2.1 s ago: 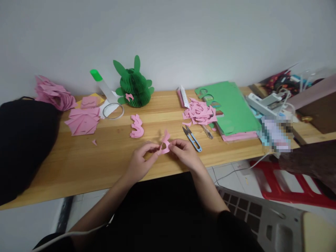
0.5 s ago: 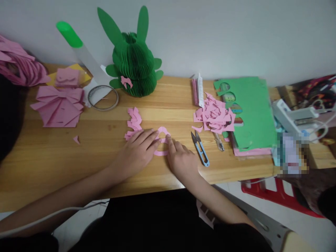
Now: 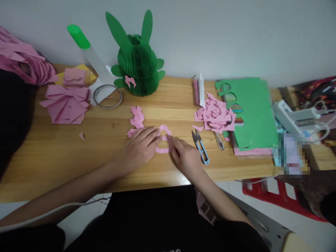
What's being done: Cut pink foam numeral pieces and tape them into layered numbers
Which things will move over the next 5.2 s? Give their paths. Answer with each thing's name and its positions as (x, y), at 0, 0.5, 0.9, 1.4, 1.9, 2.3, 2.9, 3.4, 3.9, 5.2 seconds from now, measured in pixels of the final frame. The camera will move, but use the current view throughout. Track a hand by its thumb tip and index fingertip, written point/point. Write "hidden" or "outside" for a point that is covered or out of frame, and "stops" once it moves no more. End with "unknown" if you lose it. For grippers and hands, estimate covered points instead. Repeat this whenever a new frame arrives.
blue-handled thread snips: (201, 146) (201, 146) (201, 146) (201, 146) (204, 152) (203, 155) (236, 180) hidden hidden (285, 116)
thin white tape roll: (108, 97) (108, 97) (108, 97) (108, 97) (102, 95) (171, 169) (188, 203) (203, 223) (206, 185) (205, 150)
left hand: (155, 144)/(163, 139) (156, 144)/(164, 139) (158, 137)/(166, 133) (98, 103)/(96, 97) (113, 109)/(109, 103) (156, 189)/(149, 182) (178, 225)/(190, 195) (191, 238)/(201, 212) (190, 188)/(192, 188) (183, 150)/(192, 152)
right hand: (172, 147)/(166, 136) (172, 145)/(167, 136) (177, 137)/(169, 132) (184, 136)/(179, 134) (205, 145)/(205, 142) (200, 156)/(200, 150) (209, 164)/(205, 162) (223, 186)/(214, 185) (228, 142)/(223, 158) (240, 110)/(225, 136)

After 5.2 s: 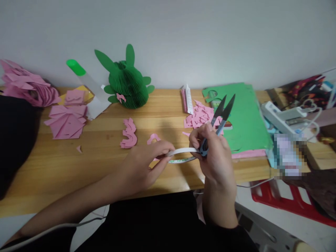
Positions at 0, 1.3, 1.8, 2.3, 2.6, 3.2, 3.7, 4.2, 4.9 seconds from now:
blue-handled thread snips: (216, 125) (211, 125) (204, 126) (206, 128) (202, 130) (204, 142) (190, 172) (177, 170) (175, 172)
thin white tape roll: (183, 155) (182, 157) (180, 162) (183, 162) (182, 165) (167, 191) (149, 178) (150, 181) (147, 182)
left hand: (166, 156)/(173, 158) (168, 160)/(171, 161) (173, 163)/(178, 158) (171, 160)/(173, 164) (171, 162)/(176, 165) (173, 196)/(180, 174) (159, 182)/(159, 161) (162, 184)/(165, 163) (165, 184)/(166, 164)
right hand: (206, 118)/(201, 141) (204, 116)/(199, 139) (198, 120)/(197, 139) (202, 117)/(198, 137) (201, 117)/(197, 139) (192, 138)/(190, 149) (195, 173)/(188, 178) (182, 171)/(189, 189) (178, 172)/(180, 187)

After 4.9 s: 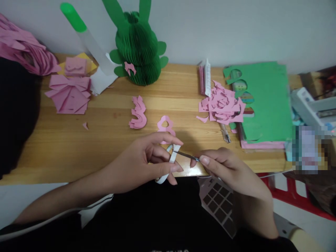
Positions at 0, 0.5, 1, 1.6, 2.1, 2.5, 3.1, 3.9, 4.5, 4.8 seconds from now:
blue-handled thread snips: (191, 157) (192, 155) (192, 156) (188, 156) (200, 153) (198, 150) (202, 129) (202, 130) (204, 133) (194, 143)
thin white tape roll: (167, 165) (167, 164) (167, 164) (164, 166) (119, 142) (103, 114) (98, 117) stops
small white tape piece: hidden hidden hidden hidden hidden hidden (179, 140) (180, 144) (179, 139) (180, 120)
left hand: (184, 168)/(183, 148) (183, 170)/(183, 148) (184, 169)/(183, 148) (179, 170)/(179, 149) (130, 144)/(126, 123) (114, 114)/(108, 98) (173, 152)/(181, 137) (179, 145)/(179, 132) (180, 138)/(180, 127) (179, 121)/(172, 111)
right hand: (198, 157)/(195, 173) (198, 155)/(192, 171) (197, 157)/(194, 173) (195, 157)/(195, 173) (206, 154)/(198, 166) (206, 150)/(195, 162) (183, 139)/(181, 144) (182, 145)/(184, 151) (187, 141)/(183, 141) (200, 144)/(178, 151)

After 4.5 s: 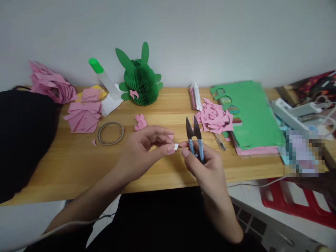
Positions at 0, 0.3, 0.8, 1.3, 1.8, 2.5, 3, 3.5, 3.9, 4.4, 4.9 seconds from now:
blue-handled thread snips: (195, 140) (189, 149) (183, 146) (181, 145) stops
small white tape piece: (175, 146) (174, 130) (180, 132) (179, 131) stops
left hand: (176, 145)/(175, 137) (173, 131)/(168, 124) (178, 131)/(174, 126) (176, 132)/(171, 125) (177, 132)/(171, 125) (176, 130)/(171, 122) stops
right hand: (182, 148)/(179, 148) (194, 150)/(176, 158) (186, 152)/(178, 161) (181, 149)/(177, 160) (183, 147)/(177, 160) (183, 148)/(177, 161) (183, 148)/(176, 160) (185, 150)/(179, 162) (183, 150)/(179, 162) stops

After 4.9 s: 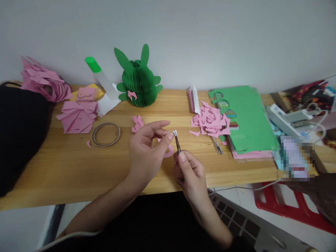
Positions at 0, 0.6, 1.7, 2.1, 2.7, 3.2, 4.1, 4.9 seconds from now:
blue-handled thread snips: (178, 148) (179, 149) (187, 155) (203, 145) (192, 140) (181, 149) (195, 145) (186, 134)
small white tape piece: (175, 133) (175, 133) (166, 132) (164, 138) (161, 140) (160, 139) (168, 133) (163, 126)
left hand: (173, 133)/(169, 123) (173, 134)/(168, 123) (163, 135)/(160, 125) (160, 145)/(160, 136) (156, 147)/(158, 139) (155, 146)/(157, 139) (169, 152)/(170, 153) (164, 149)/(166, 147)
right hand: (181, 152)/(177, 167) (181, 153)/(175, 166) (186, 163)/(184, 170) (196, 146)/(192, 148) (184, 144)/(184, 143) (187, 152)/(183, 142) (177, 153)/(175, 152) (177, 142)/(179, 146)

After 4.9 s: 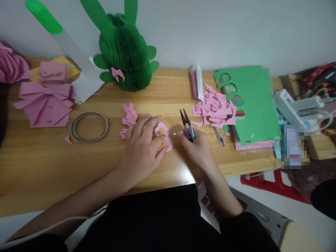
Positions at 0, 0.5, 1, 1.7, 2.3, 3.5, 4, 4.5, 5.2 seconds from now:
blue-handled thread snips: (187, 126) (176, 125) (175, 124) (174, 124) (177, 123) (190, 122) (193, 125) (181, 136) (179, 135)
small white tape piece: (160, 117) (153, 119) (152, 120) (151, 119) (154, 119) (173, 129) (175, 133) hidden hidden
left hand: (163, 143)/(164, 141) (163, 145)/(165, 138) (166, 144)/(167, 136) (167, 144)/(166, 134) (168, 144)/(166, 131) (162, 147)/(164, 126) (168, 161)/(170, 128) (167, 155)/(169, 152) (167, 155)/(168, 150)
right hand: (177, 135)/(179, 139) (169, 130)/(170, 137) (169, 130)/(169, 136) (169, 131)/(169, 135) (171, 131)/(172, 135) (179, 127)/(179, 134) (177, 132)/(178, 137) (173, 144)/(175, 149) (173, 144)/(174, 148)

